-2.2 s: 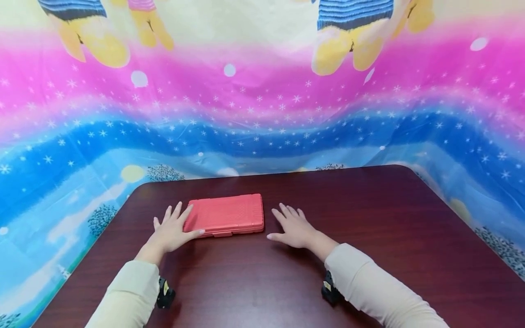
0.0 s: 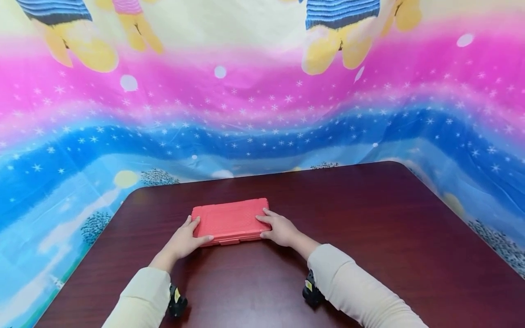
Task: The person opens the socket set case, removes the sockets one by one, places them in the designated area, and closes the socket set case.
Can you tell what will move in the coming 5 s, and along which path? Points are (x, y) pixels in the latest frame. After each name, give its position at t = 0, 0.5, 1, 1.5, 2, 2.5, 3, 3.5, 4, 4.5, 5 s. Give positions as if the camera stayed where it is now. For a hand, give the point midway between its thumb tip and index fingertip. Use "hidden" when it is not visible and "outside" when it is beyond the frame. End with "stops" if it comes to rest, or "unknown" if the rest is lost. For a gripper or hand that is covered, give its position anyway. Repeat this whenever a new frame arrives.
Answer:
red plastic socket set case: (231, 221) (243, 223) (258, 225) (272, 228) stops
left hand: (207, 227) (219, 230) (233, 233) (245, 236) stops
right hand: (261, 225) (274, 229) (291, 230) (307, 232) (307, 234) (297, 243) (287, 252) (291, 253) (289, 252) (289, 249) (283, 247)

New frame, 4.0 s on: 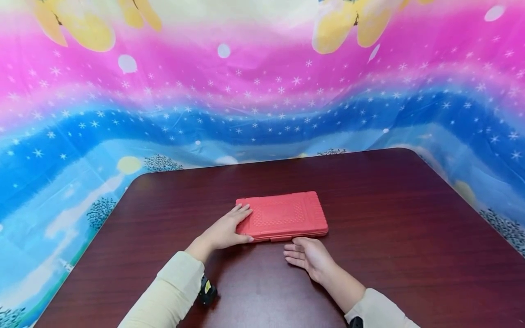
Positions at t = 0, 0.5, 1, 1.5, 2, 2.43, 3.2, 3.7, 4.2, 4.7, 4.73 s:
left hand: (255, 224) (254, 224) (254, 223) (255, 225) (253, 224) (251, 227) (250, 226) (250, 224) (249, 222) (239, 222) (238, 222)
right hand: (295, 242) (295, 238) (289, 236) (287, 238) (285, 239) (285, 244) (308, 233) (316, 222) (317, 218) stops

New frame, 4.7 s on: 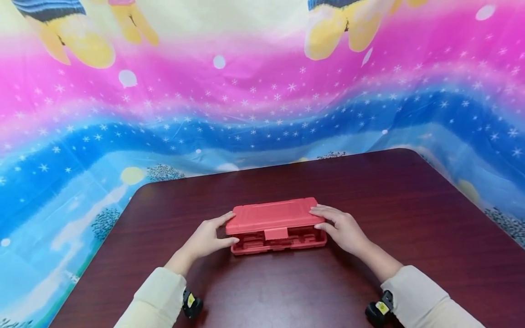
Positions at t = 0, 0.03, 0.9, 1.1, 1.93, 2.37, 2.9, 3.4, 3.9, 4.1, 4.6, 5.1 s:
left hand: (239, 228) (238, 228) (240, 242) (241, 243) unknown
right hand: (316, 219) (316, 219) (312, 206) (312, 201) (308, 191) (307, 183) (312, 176) (310, 181) (310, 196) (310, 196) (302, 192) (297, 192)

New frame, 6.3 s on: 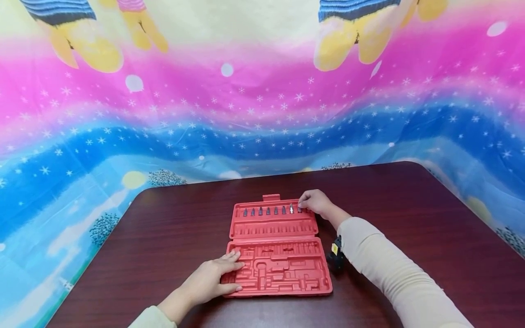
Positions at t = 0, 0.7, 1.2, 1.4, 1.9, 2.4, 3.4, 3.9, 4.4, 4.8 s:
small metal bit socket: (299, 209) (302, 203) (309, 206) (313, 204) (325, 204) (337, 209) (339, 224) stops
right hand: (302, 205) (306, 197) (313, 198) (316, 198) (330, 197) (342, 202) (341, 220) stops

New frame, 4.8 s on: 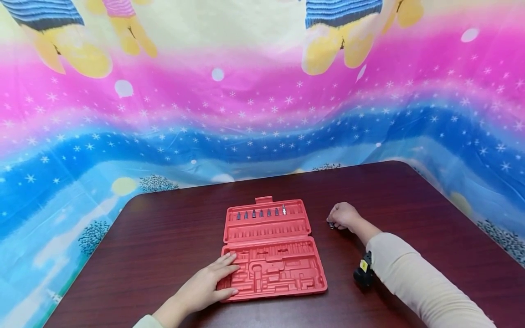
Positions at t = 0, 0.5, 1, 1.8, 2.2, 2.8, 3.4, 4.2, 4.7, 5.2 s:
right hand: (332, 221) (333, 220) (329, 215) (313, 209) (301, 207) (290, 206) (285, 207) (286, 208) (286, 206) (292, 200)

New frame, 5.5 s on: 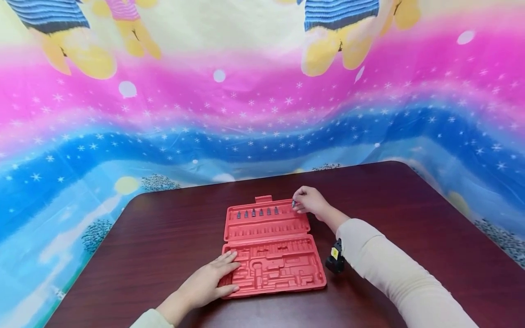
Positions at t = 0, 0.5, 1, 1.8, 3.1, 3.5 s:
small metal bit socket: (294, 204) (309, 201) (323, 202) (335, 214) (336, 221) (336, 221)
right hand: (297, 198) (313, 194) (328, 196) (339, 207) (338, 216) (338, 216)

